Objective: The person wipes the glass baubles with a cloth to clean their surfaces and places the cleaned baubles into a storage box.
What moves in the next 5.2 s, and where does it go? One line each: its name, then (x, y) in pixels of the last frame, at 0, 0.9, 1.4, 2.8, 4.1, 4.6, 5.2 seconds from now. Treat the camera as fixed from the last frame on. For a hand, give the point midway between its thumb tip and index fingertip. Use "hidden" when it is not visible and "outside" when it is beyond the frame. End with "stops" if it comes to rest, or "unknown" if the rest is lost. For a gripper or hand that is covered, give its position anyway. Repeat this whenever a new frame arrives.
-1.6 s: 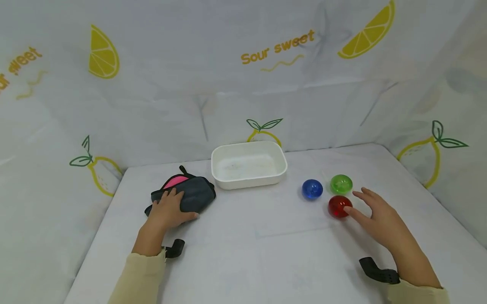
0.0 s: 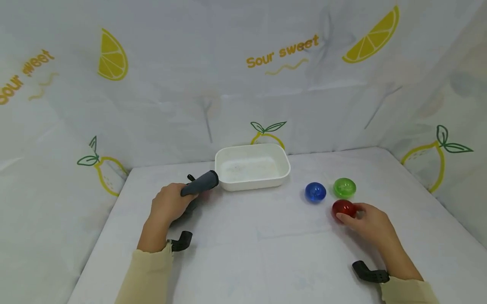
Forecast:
gray and pink cloth: (194, 187) (209, 182) (234, 193) (248, 196) (249, 198) (247, 194) (244, 194)
red glass bauble: (344, 211) (283, 184) (252, 191) (258, 196) (256, 195) (257, 189) (257, 188)
left hand: (199, 195) (212, 178) (238, 188) (250, 197) (251, 193) (249, 190) (250, 189)
right hand: (353, 212) (290, 186) (257, 193) (258, 197) (260, 196) (263, 190) (262, 189)

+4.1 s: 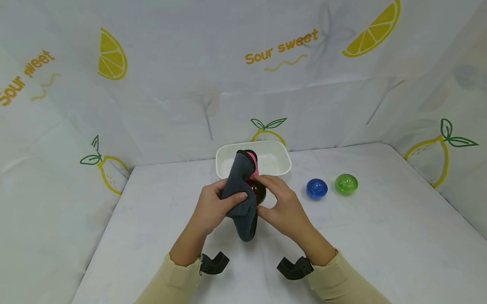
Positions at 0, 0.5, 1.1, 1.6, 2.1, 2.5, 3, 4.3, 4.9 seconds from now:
right hand: (260, 193) (263, 187) (262, 186) (263, 182) (264, 183) (263, 187) (259, 190) (259, 185) (262, 185)

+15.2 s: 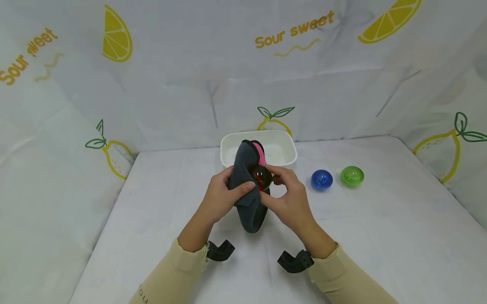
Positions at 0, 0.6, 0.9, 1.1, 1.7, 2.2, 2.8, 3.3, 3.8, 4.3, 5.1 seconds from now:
right hand: (266, 180) (265, 178) (267, 181) (266, 180) (266, 177) (276, 174) (274, 173) (273, 172) (274, 167) (271, 177) (271, 174)

